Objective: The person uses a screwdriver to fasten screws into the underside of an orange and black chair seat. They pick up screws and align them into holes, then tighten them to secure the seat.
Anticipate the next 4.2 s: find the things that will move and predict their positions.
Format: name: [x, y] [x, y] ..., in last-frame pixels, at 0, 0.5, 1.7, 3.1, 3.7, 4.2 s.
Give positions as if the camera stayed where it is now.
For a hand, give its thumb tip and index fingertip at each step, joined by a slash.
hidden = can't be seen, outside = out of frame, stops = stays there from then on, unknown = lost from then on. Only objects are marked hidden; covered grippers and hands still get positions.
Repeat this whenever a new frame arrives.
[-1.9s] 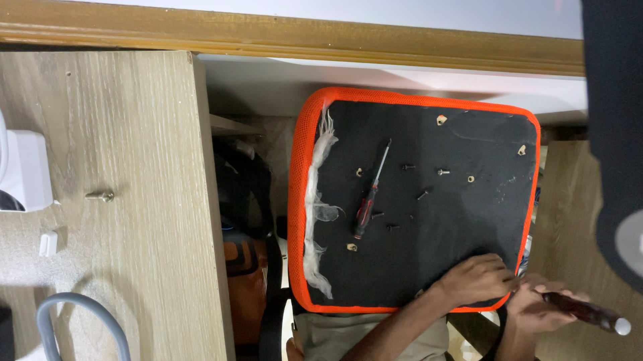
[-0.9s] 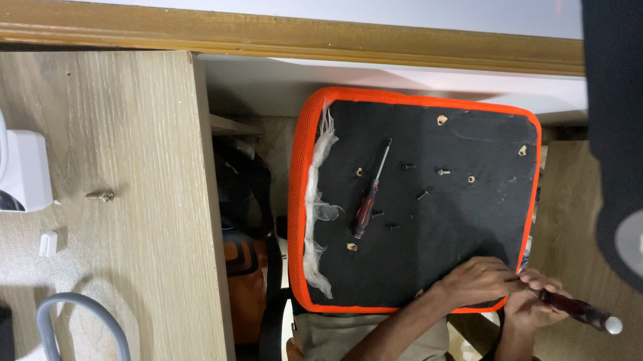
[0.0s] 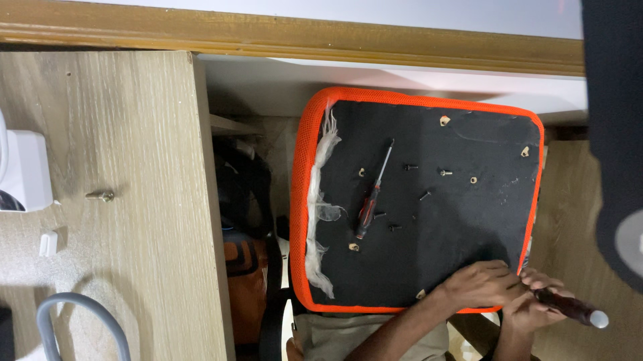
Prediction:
large dark red screwdriver with silver cap: [556, 301] [562, 303] [565, 305] [577, 308] [574, 315] [569, 313]
left hand: [516, 285]/[512, 287] [520, 291]/[525, 287] [519, 288]/[527, 283] [511, 285]/[515, 281] [513, 286]/[533, 292] [517, 288]/[522, 288]
right hand: [539, 306]/[553, 291] [544, 290]/[546, 286] [560, 314]/[558, 295] [577, 318]/[569, 296] [572, 321]/[569, 302] [564, 317]/[563, 302]

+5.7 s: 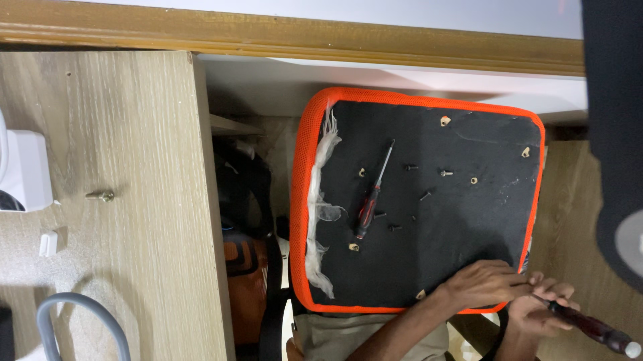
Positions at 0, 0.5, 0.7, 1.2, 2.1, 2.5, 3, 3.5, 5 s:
large dark red screwdriver with silver cap: [571, 315] [571, 313] [567, 313] [574, 314] [587, 302] [567, 297] [543, 289] [548, 270] [504, 268]
left hand: [517, 291]/[525, 291] [518, 288]/[522, 288] [520, 289]/[520, 290] [519, 290]/[525, 290] [495, 258]/[484, 255] [462, 229]/[468, 216] [433, 217]/[437, 201] [419, 221]/[427, 209] [435, 167]/[423, 145]
right hand: [576, 329]/[564, 303] [567, 327]/[570, 307] [560, 320]/[565, 303] [580, 326]/[567, 301] [616, 314]/[600, 298] [577, 297]/[577, 288] [533, 294]/[541, 280] [559, 274]/[543, 266] [501, 265]/[493, 266]

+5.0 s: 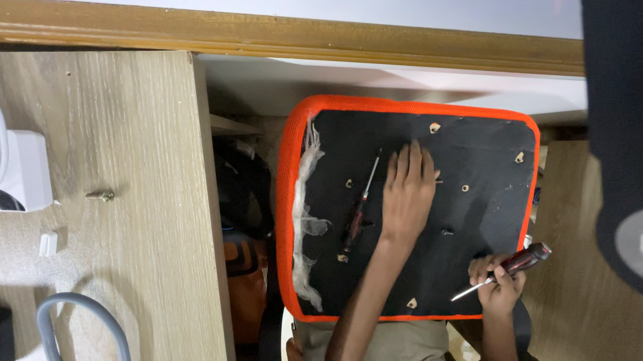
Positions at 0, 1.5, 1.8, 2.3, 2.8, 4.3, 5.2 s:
orange and black chair seat: [407, 210] [406, 269] [408, 268] [407, 261] stops
large dark red screwdriver with silver cap: [502, 271] [480, 291] [488, 288] [526, 265] [523, 268] [521, 268] [561, 285]
left hand: [433, 171]/[421, 149] [423, 229]/[425, 199] [441, 262]/[440, 259] [457, 252]/[461, 242] [451, 266]/[444, 267] [470, 248]/[477, 236] [465, 245]/[470, 238]
right hand: [499, 268]/[491, 269] [481, 287]/[471, 289] [497, 283]/[480, 286] [546, 259]/[523, 264] [545, 264]/[519, 267] [541, 263]/[516, 265] [576, 293]/[575, 278]

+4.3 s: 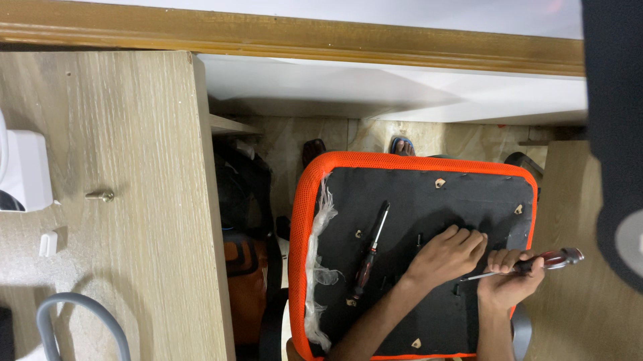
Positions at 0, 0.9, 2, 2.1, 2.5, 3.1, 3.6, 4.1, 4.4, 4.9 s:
large dark red screwdriver with silver cap: [524, 267] [564, 284] [532, 285] [528, 284] [532, 283] [532, 279] [537, 279] [535, 277] [540, 280] [529, 279]
left hand: [472, 247]/[480, 235] [468, 244]/[473, 237] [466, 246]/[472, 238] [475, 254]/[480, 246] [483, 255]/[483, 252] [481, 250]/[485, 247] [482, 254]/[488, 247] [485, 252]/[487, 246] [481, 256]/[488, 248] [478, 252]/[487, 241]
right hand: [544, 262]/[519, 265] [580, 292]/[579, 278] [517, 287]/[543, 271] [508, 284]/[537, 270] [513, 285]/[526, 261] [497, 258]/[520, 244] [495, 251]/[503, 253] [492, 249]/[502, 252] [494, 252]/[507, 253] [496, 250]/[498, 252]

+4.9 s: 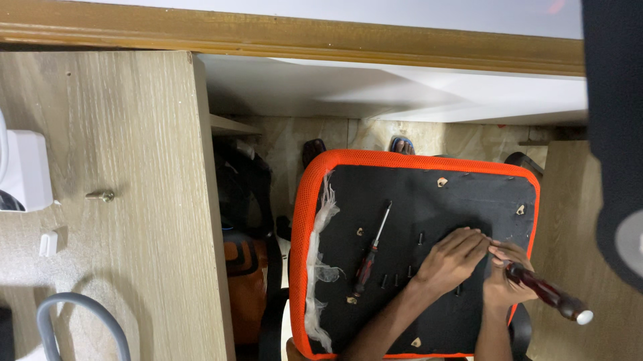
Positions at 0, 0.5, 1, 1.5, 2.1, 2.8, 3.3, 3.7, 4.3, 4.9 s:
left hand: [478, 252]/[486, 241] [465, 258]/[486, 243] [480, 252]/[485, 248] [470, 255]/[489, 240] [474, 253]/[487, 247] [477, 251]/[491, 241] [474, 249]/[489, 240] [470, 249]/[490, 228] [477, 249]/[484, 243] [474, 251]/[485, 245]

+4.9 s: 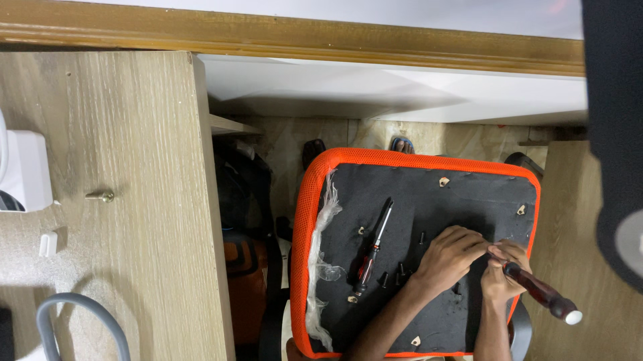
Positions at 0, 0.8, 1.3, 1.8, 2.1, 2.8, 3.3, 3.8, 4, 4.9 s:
orange and black chair seat: [414, 256] [405, 255] stops
large dark red screwdriver with silver cap: [523, 279] [509, 275] [499, 270] [503, 272] [504, 267] [514, 271] [511, 276] [517, 266] [519, 267] [509, 265]
left hand: [474, 251]/[485, 245] [470, 248]/[473, 242] [463, 240]/[467, 236] [459, 244]/[468, 237] [465, 243]/[469, 236] [464, 245]/[472, 237] [473, 248]/[475, 241] stops
right hand: [490, 259]/[493, 250] [476, 244]/[484, 249] [474, 242]/[478, 244] [468, 244]/[482, 247] [477, 245]/[481, 241] [478, 241]/[486, 246] [477, 249]/[492, 249] [483, 243]/[487, 240] [482, 240]/[488, 241] [481, 246]/[486, 240]

